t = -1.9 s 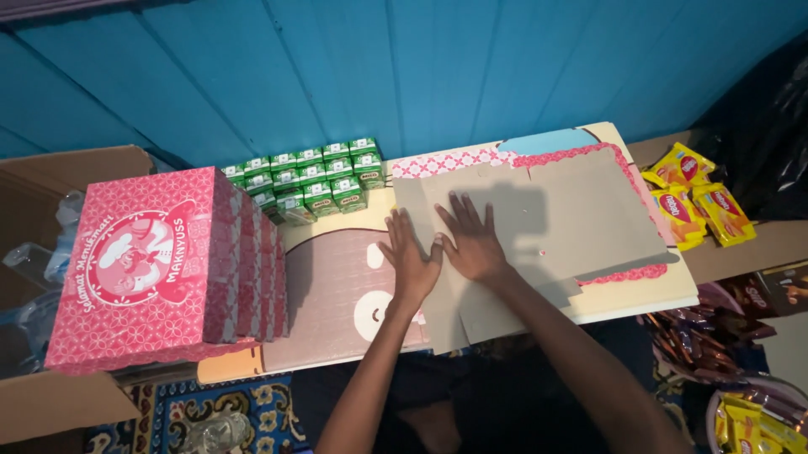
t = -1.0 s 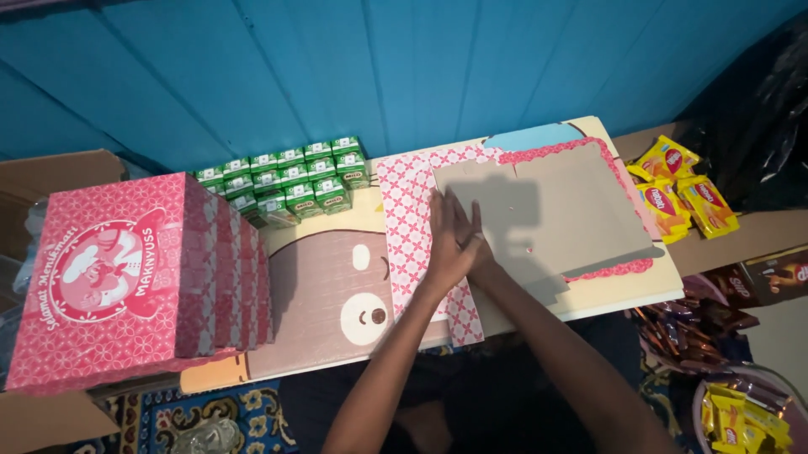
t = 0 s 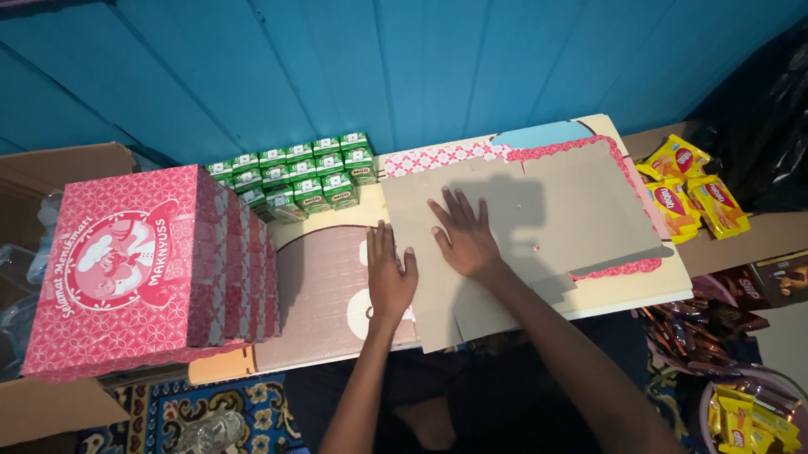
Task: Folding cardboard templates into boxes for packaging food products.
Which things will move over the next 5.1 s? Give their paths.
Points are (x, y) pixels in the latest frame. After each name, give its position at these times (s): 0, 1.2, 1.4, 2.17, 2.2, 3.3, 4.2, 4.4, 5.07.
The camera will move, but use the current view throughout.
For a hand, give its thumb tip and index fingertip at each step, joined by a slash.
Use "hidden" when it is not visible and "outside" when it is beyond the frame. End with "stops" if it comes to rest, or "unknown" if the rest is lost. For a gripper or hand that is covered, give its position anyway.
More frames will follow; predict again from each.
left hand: (409, 253)/(390, 228) (481, 247)/(452, 209) (474, 246)/(447, 209) (409, 229)/(400, 216) (409, 230)/(400, 216) (435, 234)/(424, 217) (486, 339)/(465, 298) (493, 339)/(470, 295) (447, 307)/(425, 271)
right hand: (435, 229)/(430, 202) (446, 238)/(433, 210) (448, 240)/(433, 207) (436, 229)/(430, 201) (436, 229)/(430, 201) (436, 232)/(428, 201) (429, 246)/(431, 199) (424, 246)/(431, 195) (433, 228)/(432, 197)

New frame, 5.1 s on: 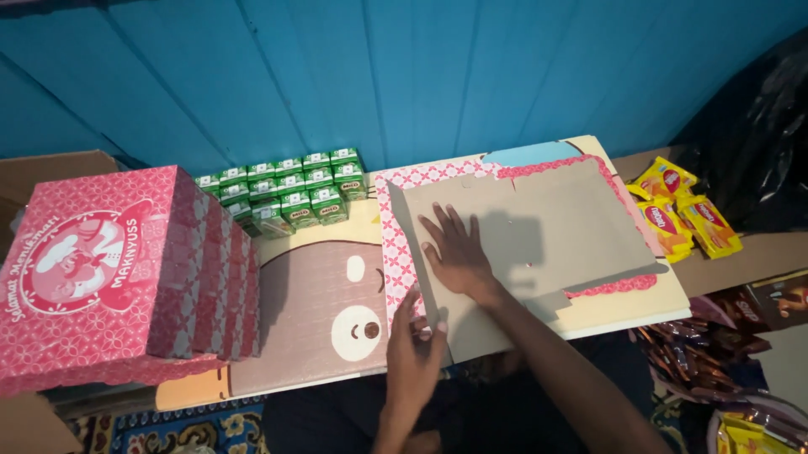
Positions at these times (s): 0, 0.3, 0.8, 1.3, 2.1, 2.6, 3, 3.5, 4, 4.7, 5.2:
flat cardboard box template: (518, 252) (517, 252) (519, 251) (519, 254) (516, 252) (518, 251) (524, 247) (514, 275) (508, 278) (501, 272) (500, 272)
left hand: (442, 329)/(419, 290) (414, 322)/(404, 286) (447, 298)/(420, 264) (401, 279)/(376, 243) (388, 253)/(355, 232) (382, 244)/(372, 238) (384, 244)/(377, 239) (372, 242)/(354, 220) (499, 276)/(496, 233) (514, 257)/(498, 225) (520, 253)/(504, 224)
right hand: (427, 248)/(425, 217) (427, 249)/(424, 217) (426, 245)/(422, 219) (427, 249)/(421, 221) (452, 413)/(439, 346) (460, 373)/(449, 357) (453, 358)/(443, 351) (433, 406)/(425, 365) (608, 277)/(623, 252) (609, 273)/(631, 261) (621, 277)/(666, 267)

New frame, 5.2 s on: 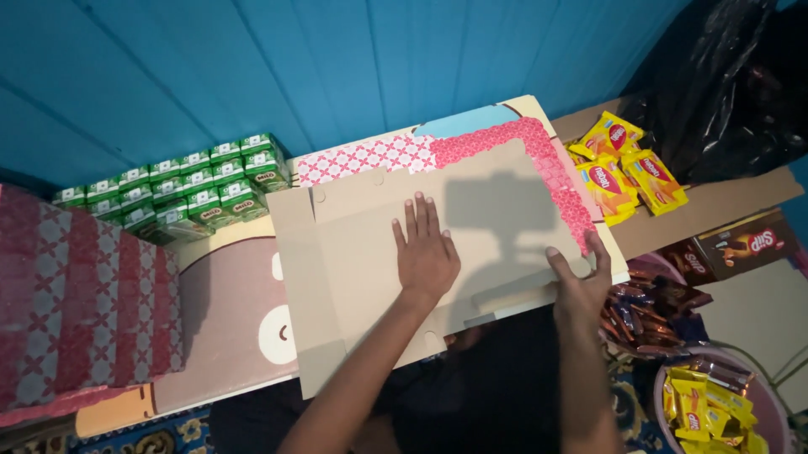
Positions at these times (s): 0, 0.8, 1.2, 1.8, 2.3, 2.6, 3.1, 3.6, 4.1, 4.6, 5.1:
left hand: (446, 234)/(430, 203) (444, 234)/(431, 203) (445, 237)/(427, 203) (443, 222)/(429, 187) stops
right hand: (552, 250)/(600, 235) (532, 279)/(558, 252) (476, 311)/(506, 266) (490, 301)/(531, 265) (491, 298)/(507, 275) (484, 298)/(473, 317) (491, 301)/(497, 284) (486, 305)/(481, 300) (484, 296)/(496, 282) (484, 297)/(483, 303) (474, 302)/(473, 306)

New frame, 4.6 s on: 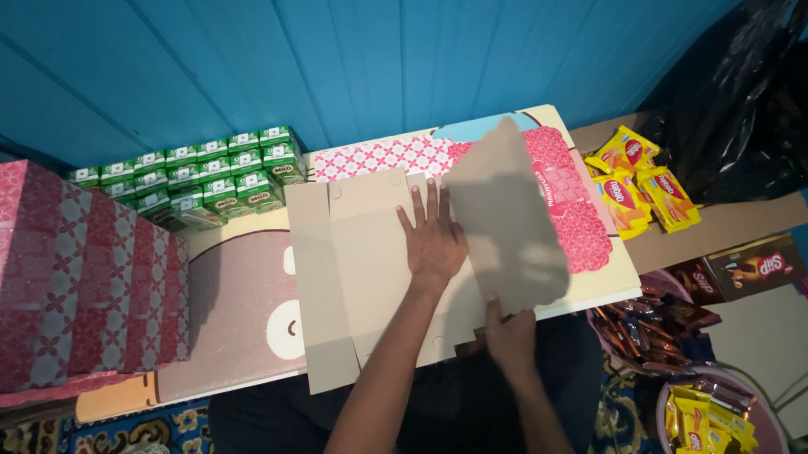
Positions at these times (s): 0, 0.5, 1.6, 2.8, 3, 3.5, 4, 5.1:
flat cardboard box template: (441, 252) (439, 251) (441, 251) (459, 262) (440, 263) (406, 254) (406, 259) (403, 262)
left hand: (453, 225)/(440, 187) (454, 226)/(441, 187) (466, 258)/(452, 226) (381, 237)/(329, 184) (366, 232)/(329, 189) (341, 234)/(324, 212) (337, 243)/(324, 225) (339, 245)/(326, 240)
right hand: (494, 303)/(492, 308) (484, 307)/(482, 311) (491, 297)/(479, 310) (525, 218)/(526, 196) (480, 208)/(484, 184) (439, 208)/(442, 180) (425, 209)/(453, 191) (435, 216)/(449, 210)

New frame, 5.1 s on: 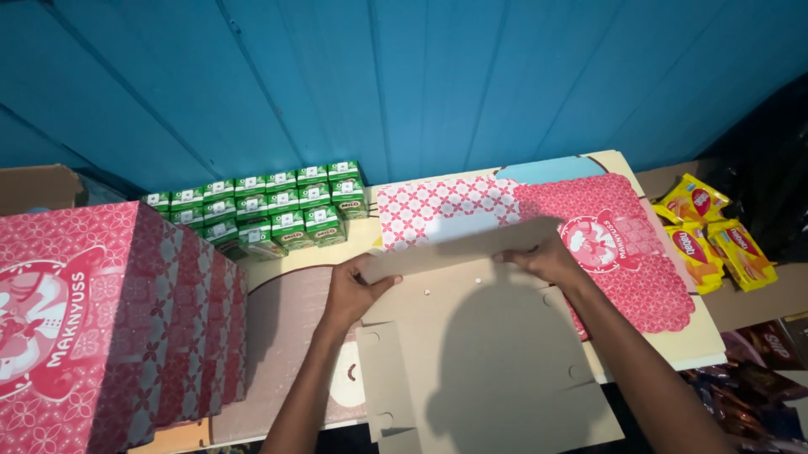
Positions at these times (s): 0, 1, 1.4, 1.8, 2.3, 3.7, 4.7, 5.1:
flat cardboard box template: (462, 305) (464, 303) (479, 289) (491, 297) (492, 329) (480, 322) stops
left hand: (398, 282)/(385, 277) (400, 272)/(372, 274) (391, 271)/(368, 235) (459, 359)/(434, 310) (483, 353)/(451, 295) (518, 299)/(500, 262) stops
right hand: (497, 260)/(510, 253) (495, 252)/(519, 260) (523, 241)/(537, 235) (564, 273)/(586, 278) (568, 358)/(571, 348) (553, 366)/(551, 342) (557, 366)/(565, 349) (554, 377)/(551, 343)

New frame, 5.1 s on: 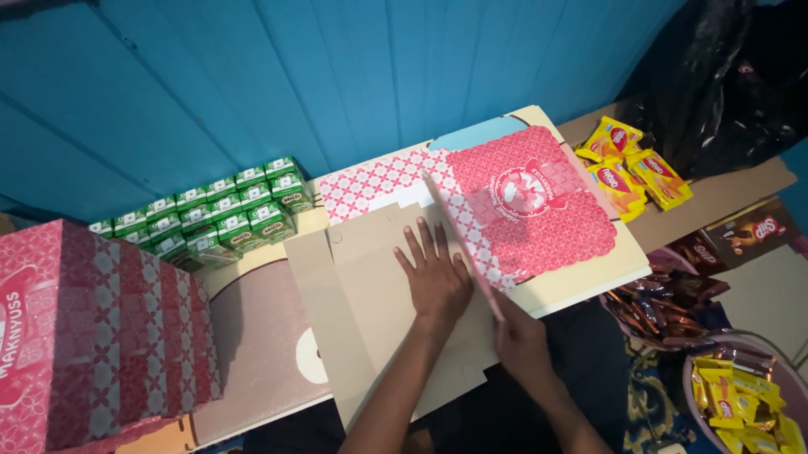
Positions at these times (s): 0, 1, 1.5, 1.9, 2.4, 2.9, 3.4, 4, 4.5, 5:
flat cardboard box template: (431, 285) (431, 282) (430, 284) (444, 281) (446, 276) stops
left hand: (458, 259)/(436, 227) (458, 259)/(433, 227) (458, 258)/(434, 227) (446, 258)/(426, 224) (431, 283)/(402, 253) (434, 279)/(406, 248) (430, 270)/(409, 238) stops
right hand: (501, 320)/(492, 289) (503, 312)/(511, 298) (500, 314)/(507, 295) (512, 309)/(517, 298) (511, 312)/(507, 295) (503, 321)/(491, 306) (490, 322)/(497, 304) (484, 323)/(489, 309) (476, 333)/(474, 318) (482, 327)/(489, 317)

